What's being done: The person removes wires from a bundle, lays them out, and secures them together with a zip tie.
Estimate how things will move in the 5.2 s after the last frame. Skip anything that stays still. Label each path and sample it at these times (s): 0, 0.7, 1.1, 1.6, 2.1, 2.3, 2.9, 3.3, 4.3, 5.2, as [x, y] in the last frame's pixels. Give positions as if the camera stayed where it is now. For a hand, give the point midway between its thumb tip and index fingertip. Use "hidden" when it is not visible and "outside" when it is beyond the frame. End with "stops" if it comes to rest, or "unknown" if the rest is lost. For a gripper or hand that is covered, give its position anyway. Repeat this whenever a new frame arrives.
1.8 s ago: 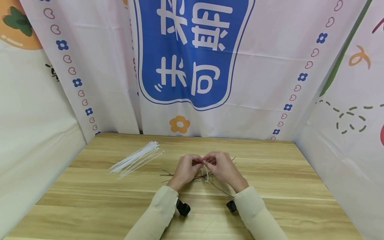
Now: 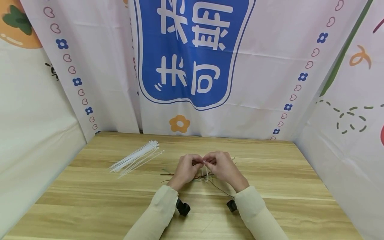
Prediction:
right hand: [198, 163] [198, 162] [197, 162] [198, 162] [199, 162] [199, 161] [198, 162] [198, 163] [200, 161] [207, 163]

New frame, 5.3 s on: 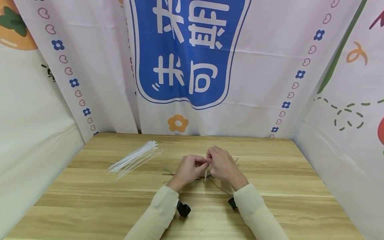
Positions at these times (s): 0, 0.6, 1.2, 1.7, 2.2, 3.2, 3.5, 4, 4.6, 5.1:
white zip tie: [206, 171] [210, 172] [210, 174] [212, 173] [212, 174] [214, 174] [212, 175] [215, 175] [210, 171] [213, 175]
bundle of thin wires: [205, 177] [209, 179] [209, 180] [211, 179] [211, 180] [213, 180] stops
left hand: [205, 162] [206, 163] [205, 167] [209, 166] [207, 168] [210, 169] [209, 170] [211, 174] [205, 174] [209, 175]

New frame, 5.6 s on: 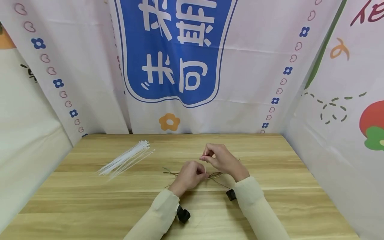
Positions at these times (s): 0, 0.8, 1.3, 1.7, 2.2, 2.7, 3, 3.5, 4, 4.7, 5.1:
white zip tie: [205, 168] [207, 167] [205, 159] [198, 167] [194, 157] [198, 166] [197, 164] [196, 152] [195, 148] stops
bundle of thin wires: [206, 177] [206, 174] [203, 175] [198, 174] [197, 171] [198, 168] [198, 168] [198, 165] [196, 162] stops
left hand: [202, 177] [200, 174] [196, 176] [194, 174] [190, 171] [185, 172] [183, 170] [179, 167] [173, 164] stops
right hand: [198, 160] [199, 162] [197, 160] [193, 171] [193, 171] [199, 170] [199, 169] [201, 167] [202, 164] [205, 162] [207, 162]

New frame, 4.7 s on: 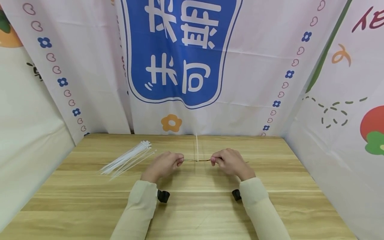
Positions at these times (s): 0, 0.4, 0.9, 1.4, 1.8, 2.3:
white zip tie: [197, 148] [195, 149] [198, 155] stops
bundle of thin wires: [197, 161] [196, 160] [199, 165] [198, 170] stops
left hand: [174, 163] [172, 163] [174, 167] [174, 172] stops
right hand: [206, 163] [209, 163] [213, 168] [213, 171] stops

